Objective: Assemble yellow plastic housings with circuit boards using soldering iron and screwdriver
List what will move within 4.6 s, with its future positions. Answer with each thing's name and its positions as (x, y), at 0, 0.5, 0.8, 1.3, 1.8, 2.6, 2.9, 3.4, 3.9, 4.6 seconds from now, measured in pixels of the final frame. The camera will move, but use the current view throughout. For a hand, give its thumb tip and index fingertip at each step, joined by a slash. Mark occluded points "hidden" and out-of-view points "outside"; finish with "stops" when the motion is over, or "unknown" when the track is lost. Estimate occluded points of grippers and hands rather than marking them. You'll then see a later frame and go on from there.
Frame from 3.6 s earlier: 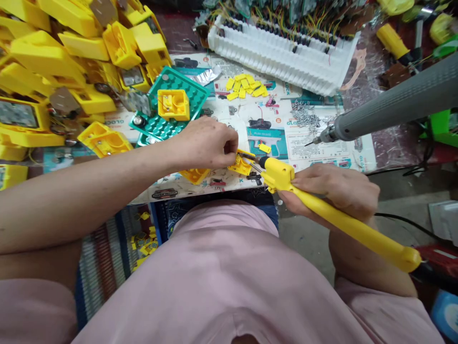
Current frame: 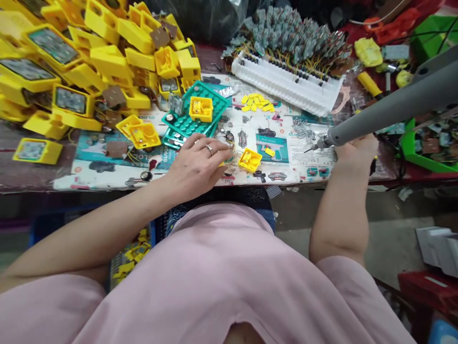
small circuit board with wired buzzer: hidden hidden hidden (227, 153) (227, 151) (228, 155) (230, 154) (235, 160) hidden hidden
left hand: (224, 163)/(230, 158) (230, 154)/(223, 156) (223, 153)/(219, 154) (226, 139)/(229, 137) (216, 133)/(215, 142) (243, 144)/(247, 153) (242, 132)/(243, 141) (272, 120)/(281, 117) (245, 168)/(242, 166) (243, 158)/(244, 155)

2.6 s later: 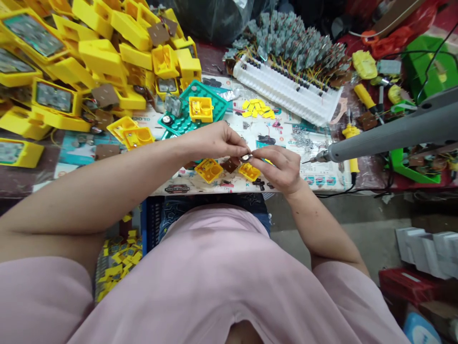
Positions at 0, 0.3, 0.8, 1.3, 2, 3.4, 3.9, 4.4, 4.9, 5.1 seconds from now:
left hand: (246, 153)/(248, 161) (245, 140)/(245, 148) (274, 128)/(283, 126) (246, 177)/(243, 174) (244, 167)/(245, 163) (248, 179)/(245, 164) (244, 177)/(245, 160) (246, 177)/(242, 166) (239, 182)/(242, 160) (227, 174)/(225, 167)
right hand: (255, 165)/(246, 167) (258, 175)/(249, 177) (263, 186)/(256, 178) (263, 189)/(261, 179) (266, 167)/(260, 167) (262, 169)/(261, 171) (260, 169)/(261, 167) (263, 171)/(258, 176) (264, 169)/(259, 167) (255, 184)/(253, 161)

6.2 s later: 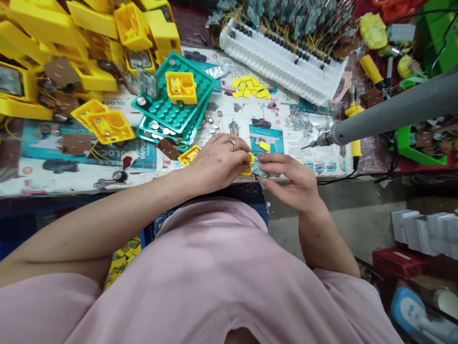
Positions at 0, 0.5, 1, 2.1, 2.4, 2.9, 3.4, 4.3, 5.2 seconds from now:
yellow plastic housing: (247, 165) (245, 164) (243, 163) (238, 159) (238, 160) (236, 163) (241, 163) stops
small circuit board with wired buzzer: (258, 168) (260, 168) (260, 160) (247, 170) (246, 162) stops
left hand: (246, 163)/(249, 161) (243, 164)/(246, 161) (236, 175)/(249, 163) (235, 173)/(242, 167) (234, 174)/(241, 168) (229, 167)/(239, 151) (243, 167)/(248, 135) (229, 175)/(241, 166) (235, 167)/(240, 166)
right hand: (263, 179)/(259, 172) (264, 177)/(262, 172) (268, 160)/(264, 156) (256, 174)/(245, 173) (249, 173)/(245, 162) (247, 173)/(242, 162) (246, 170)/(244, 163) (242, 168)/(246, 165) (410, 143)/(437, 69)

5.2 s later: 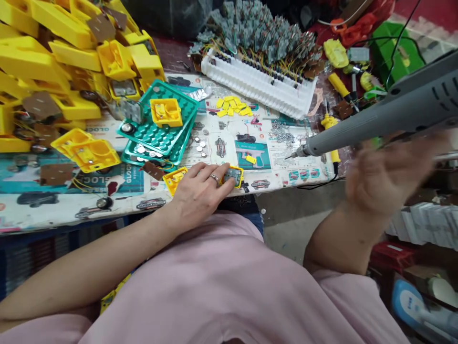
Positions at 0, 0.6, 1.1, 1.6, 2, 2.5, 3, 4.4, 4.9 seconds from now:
grey electric screwdriver: (386, 112) (352, 40) (328, 62) outside (447, 115) (392, 128) (356, 136) (352, 140) (345, 132)
left hand: (223, 184)/(229, 182) (232, 177)/(230, 174) (279, 116)/outside (314, 150)/(249, 120) (257, 126)/(260, 129) (269, 125)/(271, 128) (228, 173)/(235, 171) (230, 181)/(234, 153) (227, 185)/(236, 173)
right hand: (367, 159)/(376, 100) (274, 115)/(281, 110) (260, 115)/(287, 85) (298, 123)/(300, 88) (368, 126)/(372, 95) (343, 133)/(380, 102) (305, 129)/(336, 74) (267, 137)/(268, 168) (284, 121)/(291, 109)

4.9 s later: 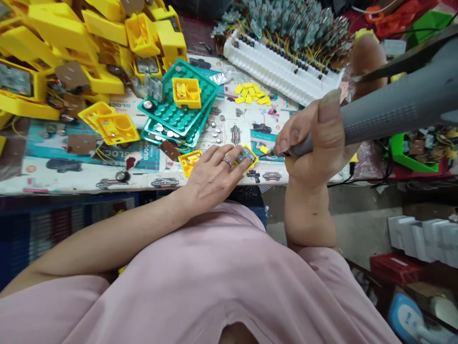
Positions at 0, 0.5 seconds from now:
grey electric screwdriver: (394, 110) (379, 102)
right hand: (325, 94)/(330, 85) (316, 92)/(298, 127)

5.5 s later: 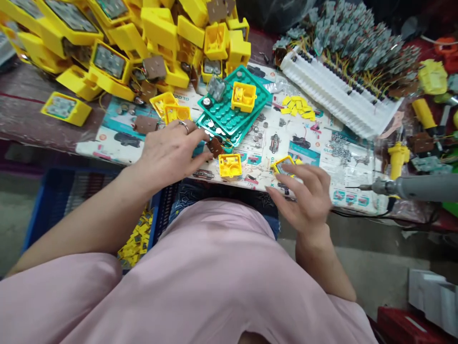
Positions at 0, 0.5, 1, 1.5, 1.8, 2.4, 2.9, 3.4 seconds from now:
small circuit board with wired buzzer: (215, 146) (210, 154) (207, 165) (218, 148) (219, 150) (219, 159) (211, 163) (212, 177)
left hand: (210, 147)/(202, 140) (202, 153)/(201, 151) (210, 169)/(210, 161) (222, 144)/(227, 140) (213, 135)/(217, 137) (220, 164)/(228, 154) (216, 170)/(216, 162) (220, 187)/(225, 169)
right hand: (269, 186)/(273, 178) (239, 153)/(230, 149) (230, 137)/(223, 139) (230, 148)/(221, 148) (233, 152)/(226, 155) (237, 169)/(239, 156) (248, 170)/(236, 167) (237, 172)/(239, 171)

